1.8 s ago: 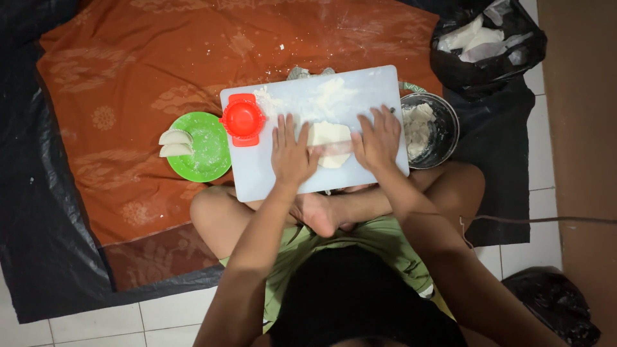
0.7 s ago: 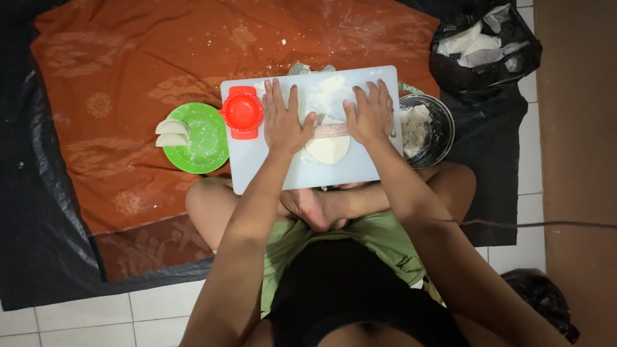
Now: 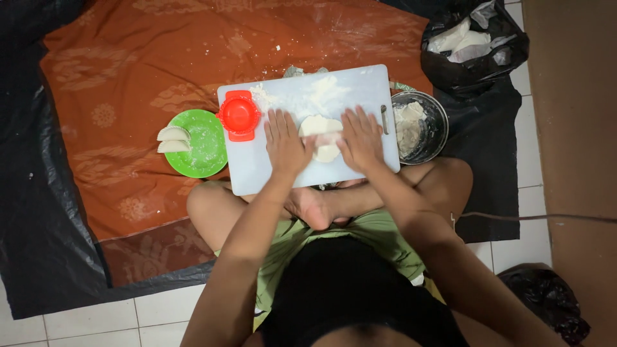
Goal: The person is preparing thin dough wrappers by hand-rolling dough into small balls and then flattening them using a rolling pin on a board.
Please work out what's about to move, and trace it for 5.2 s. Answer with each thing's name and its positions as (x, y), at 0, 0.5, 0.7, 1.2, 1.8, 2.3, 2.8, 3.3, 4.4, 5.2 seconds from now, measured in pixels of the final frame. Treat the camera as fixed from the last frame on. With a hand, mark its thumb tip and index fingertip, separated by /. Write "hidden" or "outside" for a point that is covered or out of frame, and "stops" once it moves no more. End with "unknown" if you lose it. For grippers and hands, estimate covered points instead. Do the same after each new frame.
wooden rolling pin: (326, 139) (328, 134) (326, 118) (328, 132) (324, 131) (329, 142) (323, 114) (331, 150) (340, 95) (337, 94)
flat round dough wrapper: (321, 138) (321, 138) (321, 138) (321, 138) (321, 138) (321, 138) (321, 138) (321, 138) (329, 134) (358, 147)
left hand: (315, 138)/(286, 114) (330, 160)/(309, 130) (326, 126)/(302, 100) (328, 161)/(307, 132) (324, 152)/(300, 126) (317, 160)/(299, 138) (308, 108)/(290, 88) (315, 169)/(303, 144) (317, 126)/(310, 123) (241, 106)/(215, 103)
right hand: (336, 140)/(344, 115) (335, 159)/(345, 130) (332, 128)/(341, 99) (339, 153)/(346, 126) (347, 142)/(354, 117) (344, 158)/(358, 130) (335, 101)/(348, 80) (350, 157)/(353, 141) (366, 118)/(374, 102) (392, 128)/(360, 122)

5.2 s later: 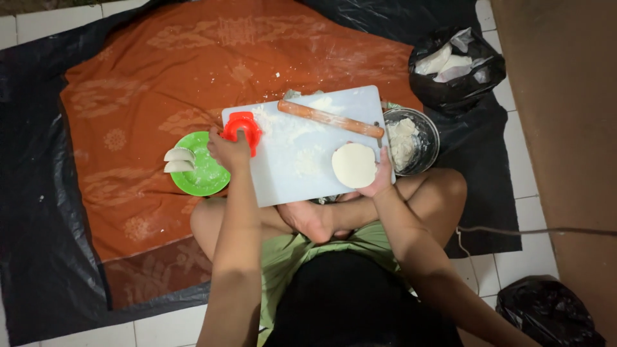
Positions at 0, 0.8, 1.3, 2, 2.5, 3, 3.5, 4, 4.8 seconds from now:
flat round dough wrapper: (354, 165) (360, 169) (349, 174) (316, 147) (316, 146) (316, 147) (321, 168) (331, 178) (326, 185)
red plastic dumpling mold: (242, 133) (316, 153) (316, 153) (316, 153) (316, 153) (315, 153) (315, 167) (330, 181) (325, 185)
left hand: (241, 130)/(217, 128) (325, 178)/(300, 161) (327, 175)/(320, 162) (315, 146)/(303, 136) (301, 146)/(296, 141) (297, 145)/(289, 141) (314, 160)/(295, 142) (330, 182)/(318, 166) (318, 174)/(314, 168)
right hand: (385, 146)/(354, 142) (383, 152)/(362, 150) (367, 156)/(349, 152) (328, 152)/(334, 141) (338, 148)/(340, 144) (329, 145)/(344, 129) (330, 161)/(341, 133) (340, 176)/(342, 154) (335, 175)/(334, 161)

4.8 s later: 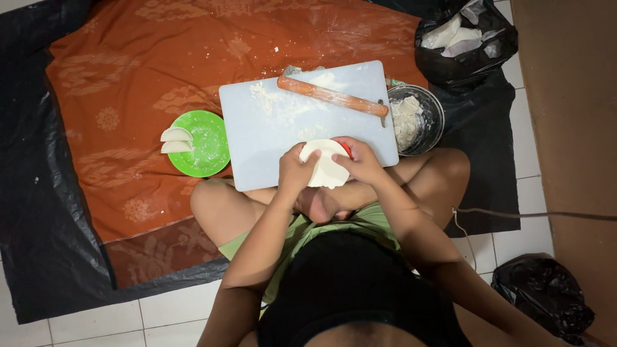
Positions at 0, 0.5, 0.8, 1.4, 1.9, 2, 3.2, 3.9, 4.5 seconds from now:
flat round dough wrapper: (325, 163) (328, 164) (328, 167) (325, 162) (326, 158) (324, 153) (324, 150) (332, 157) (327, 158)
right hand: (334, 153)/(332, 138) (329, 152)/(332, 144) (328, 156)/(330, 147) (332, 153)/(331, 142) (334, 155)/(338, 131) (334, 155)/(339, 129) (337, 156)/(339, 124) (334, 144)/(346, 122) (336, 155)/(334, 135)

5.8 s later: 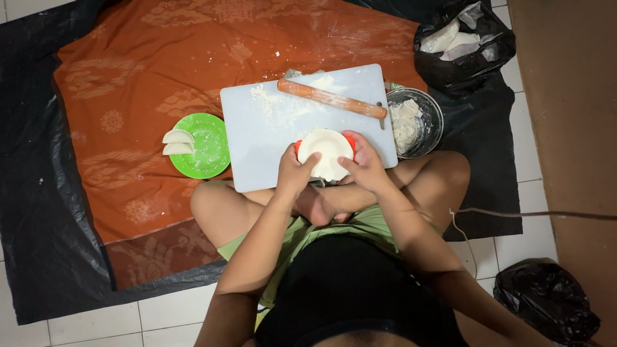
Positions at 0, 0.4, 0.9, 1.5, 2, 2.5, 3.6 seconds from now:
flat round dough wrapper: (325, 155) (329, 161) (336, 168) (334, 159) (336, 175) (333, 175) (337, 169)
red plastic dumpling mold: (326, 149) (331, 153) (337, 158) (334, 159) hidden hidden (331, 162)
left hand: (322, 152)/(310, 150) (320, 146)/(314, 146) (328, 159)/(324, 152) (321, 157)/(316, 145) (332, 167)/(328, 160) (329, 165)/(326, 159) (332, 157)/(323, 154)
right hand: (340, 157)/(344, 132) (341, 159)/(338, 137) (336, 157)/(339, 148) (344, 155)/(357, 122) (339, 165)/(341, 150) (336, 164)/(344, 139) (338, 160)/(342, 142)

